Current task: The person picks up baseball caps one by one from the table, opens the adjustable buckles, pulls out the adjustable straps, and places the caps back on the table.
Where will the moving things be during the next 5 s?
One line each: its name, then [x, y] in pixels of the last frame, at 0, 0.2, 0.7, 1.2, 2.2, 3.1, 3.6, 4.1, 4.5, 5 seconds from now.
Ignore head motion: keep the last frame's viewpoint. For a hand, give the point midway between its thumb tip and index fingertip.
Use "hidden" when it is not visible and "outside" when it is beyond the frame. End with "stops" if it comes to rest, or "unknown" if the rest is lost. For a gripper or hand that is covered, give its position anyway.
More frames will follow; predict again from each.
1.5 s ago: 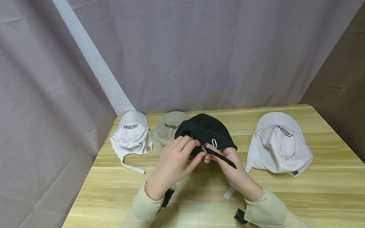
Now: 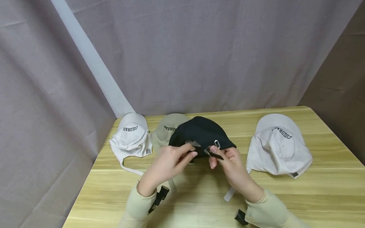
black baseball cap: [201, 133] [204, 129] [199, 133] [200, 132] [201, 137] [208, 140] [207, 161] [210, 183] stops
left hand: [202, 155] [202, 152] [205, 160] [204, 158] [206, 166] [186, 177] [175, 193] [184, 218] [185, 220] [181, 223]
right hand: [217, 153] [220, 149] [214, 158] [215, 158] [210, 160] [234, 161] [239, 191] [247, 227] [249, 224] [252, 226]

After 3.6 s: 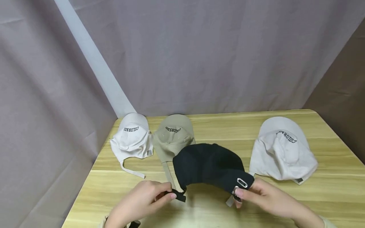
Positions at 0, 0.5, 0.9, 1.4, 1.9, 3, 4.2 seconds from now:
black baseball cap: [210, 165] [212, 187] [212, 187] [212, 187] [212, 187] [214, 170] [215, 143]
left hand: [177, 198] [186, 223] [186, 225] outside [194, 203] [207, 190] [211, 158]
right hand: [243, 197] outside outside outside [242, 202] [232, 189] [228, 157]

